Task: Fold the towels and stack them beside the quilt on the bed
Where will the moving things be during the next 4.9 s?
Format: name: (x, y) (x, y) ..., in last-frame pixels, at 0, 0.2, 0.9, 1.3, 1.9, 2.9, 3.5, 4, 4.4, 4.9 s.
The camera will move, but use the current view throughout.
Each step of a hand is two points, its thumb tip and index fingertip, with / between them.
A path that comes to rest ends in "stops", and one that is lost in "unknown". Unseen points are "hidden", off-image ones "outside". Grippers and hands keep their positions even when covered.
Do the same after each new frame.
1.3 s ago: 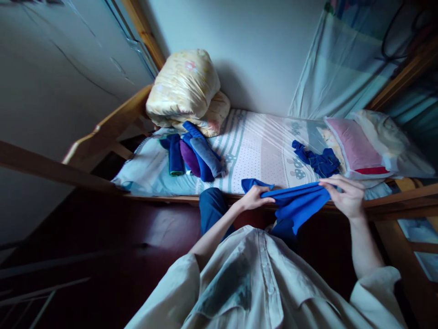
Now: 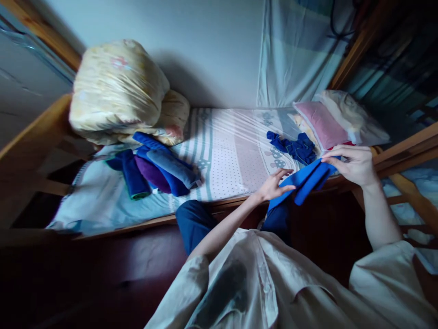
plain blue towel: (305, 180) (312, 183) (311, 176) (264, 184) (252, 174) (247, 174) (245, 176) (243, 177) (245, 176) (247, 172)
left hand: (294, 188)/(292, 174) (298, 182)/(298, 180) (225, 167)/(227, 171) (155, 190)/(163, 191) (187, 159)/(191, 159) (201, 199)/(203, 200) (229, 181)/(227, 174) stops
right hand: (320, 157)/(320, 159) (327, 153)/(327, 155) (392, 146)/(389, 150) (356, 173)/(358, 176) (305, 150)/(310, 152) unknown

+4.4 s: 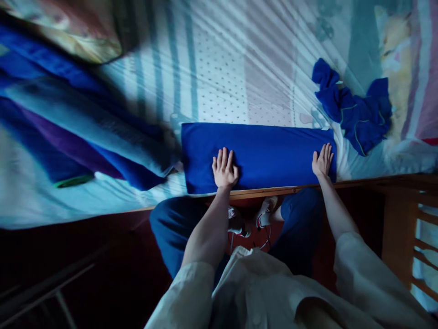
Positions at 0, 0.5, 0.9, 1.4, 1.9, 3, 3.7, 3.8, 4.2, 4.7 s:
plain blue towel: (260, 157) (266, 154) (268, 156) (271, 156) (263, 157) (251, 160) (254, 158) (255, 158) (266, 158) (280, 166)
left hand: (234, 165)/(231, 150) (234, 165)/(232, 149) (192, 165)/(186, 151) (244, 163)/(245, 149) (203, 140)/(191, 125) (203, 142)/(191, 125) (203, 143)/(191, 126) (204, 143)/(191, 126) (266, 135)/(269, 127) (277, 128)/(276, 124)
right hand: (313, 152)/(320, 143) (246, 157)/(249, 142) (247, 157)/(249, 142) (248, 157)/(249, 143) (246, 158)/(247, 143) (290, 170)/(288, 169) (267, 186)/(267, 188) (268, 186)/(268, 189) (270, 185)/(267, 188) (285, 195)/(279, 196)

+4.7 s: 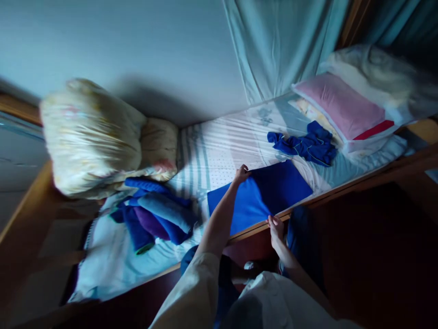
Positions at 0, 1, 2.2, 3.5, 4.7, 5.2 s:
plain blue towel: (260, 195) (222, 221) (232, 187) (244, 194) stops
left hand: (250, 173)/(249, 171) (135, 217)/(139, 202) (207, 212)/(208, 210) (221, 182)/(222, 180) (237, 214)/(234, 204) (231, 225)/(237, 214)
right hand: (268, 214)/(269, 218) (277, 185)/(284, 175) (263, 193)/(263, 190) (257, 171)/(255, 167) (252, 205)/(248, 195) (267, 210)/(260, 204)

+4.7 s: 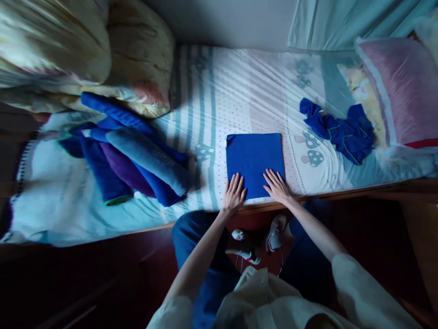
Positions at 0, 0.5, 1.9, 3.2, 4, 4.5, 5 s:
plain blue towel: (255, 164) (257, 166) (255, 174) (255, 177) (256, 181) (255, 179) (257, 191)
left hand: (245, 189)/(243, 176) (235, 198)/(243, 187) (237, 203)/(241, 191) (239, 203)/(241, 193) (230, 193)/(229, 185) (240, 197)/(243, 185) (234, 209)/(241, 198)
right hand: (265, 184)/(262, 171) (280, 194)/(274, 186) (279, 196)/(272, 186) (277, 196)/(271, 186) (281, 183)/(280, 177) (277, 189)/(270, 179) (284, 196)/(275, 189)

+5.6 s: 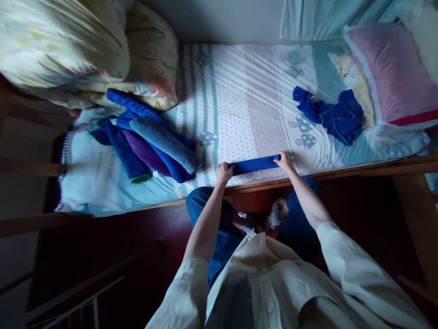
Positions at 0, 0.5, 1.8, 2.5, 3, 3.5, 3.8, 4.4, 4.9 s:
plain blue towel: (255, 164) (251, 166) (110, 157) (114, 164) (121, 154) stops
blue towel with green trim: (344, 122) (344, 122) (344, 122) (344, 122) (344, 122) (344, 122) (339, 125) (279, 166) (287, 179)
left hand: (233, 165)/(230, 165) (239, 167)/(232, 170) (144, 171)/(135, 171) unknown
right hand: (274, 158)/(275, 154) (268, 165)/(262, 156) (66, 179)/(79, 165) (92, 179)/(95, 161) (232, 169)/(233, 163) (330, 158)/(330, 152) (335, 147)/(335, 142) (274, 191)/(264, 190) (301, 199)/(290, 201)

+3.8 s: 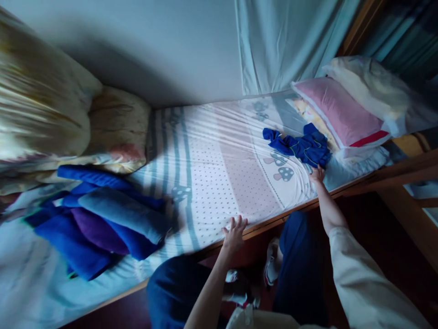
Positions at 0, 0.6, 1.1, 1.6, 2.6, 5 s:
blue towel with green trim: (309, 153) (258, 211) (263, 238) outside outside (213, 176)
left hand: (239, 242)/(247, 220) (243, 240)/(248, 220) (252, 258)/(255, 244) (266, 324)/(265, 312) unknown
right hand: (312, 174)/(310, 169) (259, 242)/(247, 244) (283, 256)/(271, 261) outside outside (336, 140)/(327, 134)

